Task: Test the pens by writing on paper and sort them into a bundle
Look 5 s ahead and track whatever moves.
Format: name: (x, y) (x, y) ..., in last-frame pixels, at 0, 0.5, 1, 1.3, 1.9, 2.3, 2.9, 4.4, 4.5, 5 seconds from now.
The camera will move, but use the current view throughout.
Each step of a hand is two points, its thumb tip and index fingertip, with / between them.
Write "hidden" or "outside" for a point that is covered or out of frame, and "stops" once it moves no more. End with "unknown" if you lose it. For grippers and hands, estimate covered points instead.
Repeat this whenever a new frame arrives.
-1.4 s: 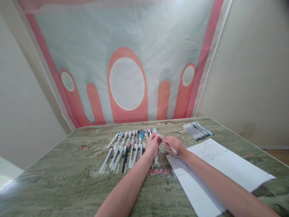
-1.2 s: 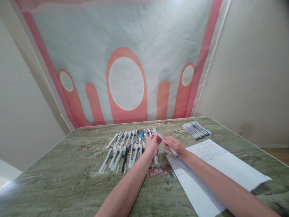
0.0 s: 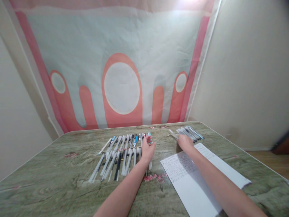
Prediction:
translucent white gel pen: (175, 136) (181, 135) (182, 136) (182, 136) (182, 136) (182, 136) (182, 136) hidden hidden hidden
clear pen with black end: (150, 164) (150, 164) (150, 164) (150, 164) (154, 159) (155, 157) (153, 151) (140, 138) (139, 137) (147, 139)
thin pen ink refill: hidden hidden hidden (158, 145) (154, 145) (153, 146) (156, 146) (154, 144) (154, 143) (156, 140)
left hand: (155, 143)/(150, 137) (154, 141)/(151, 136) (151, 152)/(149, 151) (154, 156)/(149, 153) (154, 160)/(152, 152) (155, 160)/(155, 155) (155, 151)/(153, 152) unknown
right hand: (178, 139)/(179, 141) (186, 137)/(185, 137) (177, 137)/(176, 137) (165, 145)/(164, 146) (161, 148)/(158, 147) (160, 150)/(156, 149) (159, 149)/(157, 147) (160, 146)/(158, 146) (160, 145)/(159, 143) (162, 141)/(161, 142)

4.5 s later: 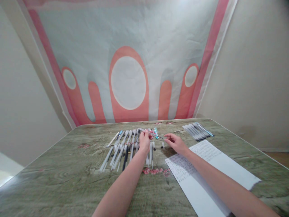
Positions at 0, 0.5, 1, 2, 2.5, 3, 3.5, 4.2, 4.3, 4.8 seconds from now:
clear pen with black end: (146, 131) (153, 133) (153, 134) (157, 134) (157, 134) (157, 136) stops
left hand: (148, 130)/(150, 132) (153, 131)/(155, 132) (152, 132)/(153, 132) (157, 134)/(156, 133) stops
right hand: (166, 140)/(165, 138) (168, 137)/(168, 137) (167, 140)/(165, 140) (170, 135)/(168, 134) stops

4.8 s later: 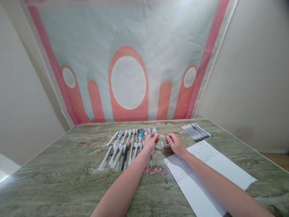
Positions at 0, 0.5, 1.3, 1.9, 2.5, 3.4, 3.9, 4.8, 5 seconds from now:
clear pen with black end: (158, 135) (158, 135) (159, 135) (169, 136) (201, 136) (221, 155) stops
left hand: (158, 134)/(157, 134) (159, 134)/(158, 134) (159, 135)/(159, 134) (169, 138)/(171, 138) (192, 185)/(187, 158) (189, 180)/(185, 157) stops
right hand: (168, 137)/(167, 141) (169, 137)/(168, 142) (168, 137)/(168, 141) (171, 135)/(164, 132) (192, 136)/(192, 136) (209, 155)/(212, 159) stops

